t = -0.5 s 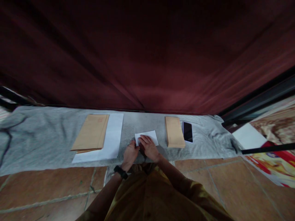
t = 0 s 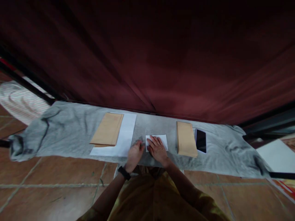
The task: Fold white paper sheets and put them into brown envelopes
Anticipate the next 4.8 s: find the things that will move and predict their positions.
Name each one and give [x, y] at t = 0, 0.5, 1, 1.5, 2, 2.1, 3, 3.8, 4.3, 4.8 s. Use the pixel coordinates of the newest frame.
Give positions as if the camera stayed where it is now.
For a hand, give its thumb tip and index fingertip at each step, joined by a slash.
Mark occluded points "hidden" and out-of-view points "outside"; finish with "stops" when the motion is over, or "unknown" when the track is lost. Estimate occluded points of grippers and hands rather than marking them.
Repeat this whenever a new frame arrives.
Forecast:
brown envelope: [107, 128] [108, 129] [113, 133] [119, 138] [129, 139] [129, 139] [128, 140] [127, 141] [122, 143] [121, 144]
left hand: [144, 147]/[143, 144] [103, 137]/[91, 133] unknown

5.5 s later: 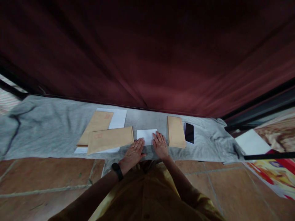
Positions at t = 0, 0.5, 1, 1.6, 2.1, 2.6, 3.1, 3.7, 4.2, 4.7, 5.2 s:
left hand: [144, 154]/[145, 142] [146, 159]/[146, 147] [147, 157]/[146, 145] [150, 148]/[150, 139] [152, 151]/[152, 140] [151, 151]/[151, 140] [151, 151]/[150, 141] [147, 155]/[146, 142] [146, 158]/[144, 144] [147, 148]/[145, 138] [146, 142]/[143, 132]
right hand: [154, 141]/[153, 134] [141, 143]/[139, 137] [145, 138]/[144, 132] [153, 140]/[155, 132] [155, 140]/[156, 133] [156, 142]/[157, 133] [149, 144]/[147, 137] [153, 147]/[154, 138] [153, 148]/[154, 138] [153, 147]/[153, 138] [154, 141]/[155, 133]

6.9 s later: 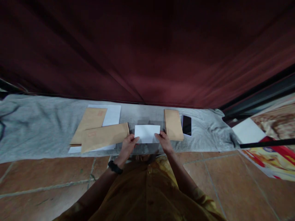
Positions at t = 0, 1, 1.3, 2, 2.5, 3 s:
left hand: [140, 137]/[137, 141] [141, 141]/[140, 143] [140, 141]/[140, 143] [123, 143]/[119, 125] [118, 147]/[119, 126] [118, 143]/[120, 125]
right hand: [155, 134]/[155, 134] [149, 144]/[147, 136] [149, 146]/[148, 138] [159, 137]/[160, 130] [139, 139]/[136, 132] [125, 137]/[124, 131]

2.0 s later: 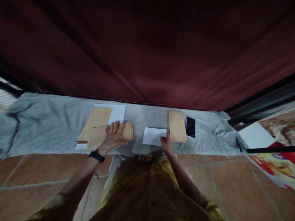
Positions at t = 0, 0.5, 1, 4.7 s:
brown envelope: [111, 135] [111, 136] [109, 136] [138, 153]
left hand: [127, 143]/[123, 125] [122, 146]/[124, 125] [122, 142]/[125, 124] [137, 160]/[151, 148]
right hand: [162, 137]/[164, 131] [143, 139]/[140, 132] [129, 136]/[128, 131] [152, 154]/[149, 151]

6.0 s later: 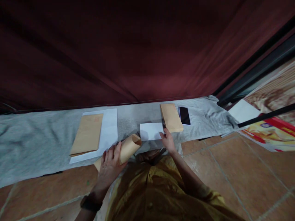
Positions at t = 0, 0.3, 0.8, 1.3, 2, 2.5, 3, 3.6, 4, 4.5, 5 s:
folded white paper sheet: [152, 131] [153, 129] [151, 139] [149, 136] [149, 136] [152, 137] [154, 138] [156, 139] hidden hidden hidden
brown envelope: [119, 153] [119, 152] [119, 152] [119, 152] [125, 148] [136, 144] [137, 143] [138, 143] [141, 128] [141, 125] [141, 123]
left hand: [124, 158]/[120, 143] [124, 158]/[120, 143] [124, 157]/[121, 142] [125, 156]/[122, 142] [129, 154]/[125, 139] [139, 150]/[136, 136] [140, 150]/[140, 136] [140, 150]/[140, 137] [141, 144]/[130, 130] [149, 142]/[147, 141] [142, 139]/[139, 139]
right hand: [160, 134]/[160, 133] [163, 131]/[162, 131] [162, 134]/[157, 134] [161, 133]/[157, 135] [156, 134]/[154, 133] [153, 139]/[151, 139] [156, 140]/[154, 137] [158, 140]/[158, 135] [158, 137]/[160, 137] [152, 139]/[154, 139] [153, 135]/[154, 135]

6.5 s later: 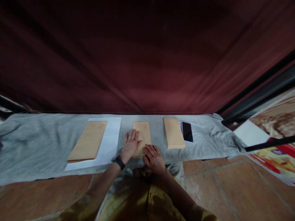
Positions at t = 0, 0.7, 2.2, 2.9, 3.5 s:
brown envelope: [142, 139] [142, 137] [142, 137] [142, 137] [148, 130]
left hand: [141, 142]/[140, 133] [137, 156]/[140, 152] [142, 165]/[142, 153] [140, 162]/[146, 152] [141, 151]/[142, 150]
right hand: [145, 157]/[143, 149] [148, 156]/[146, 154] [146, 163]/[145, 153] [152, 151]/[151, 147] [144, 147]/[143, 147]

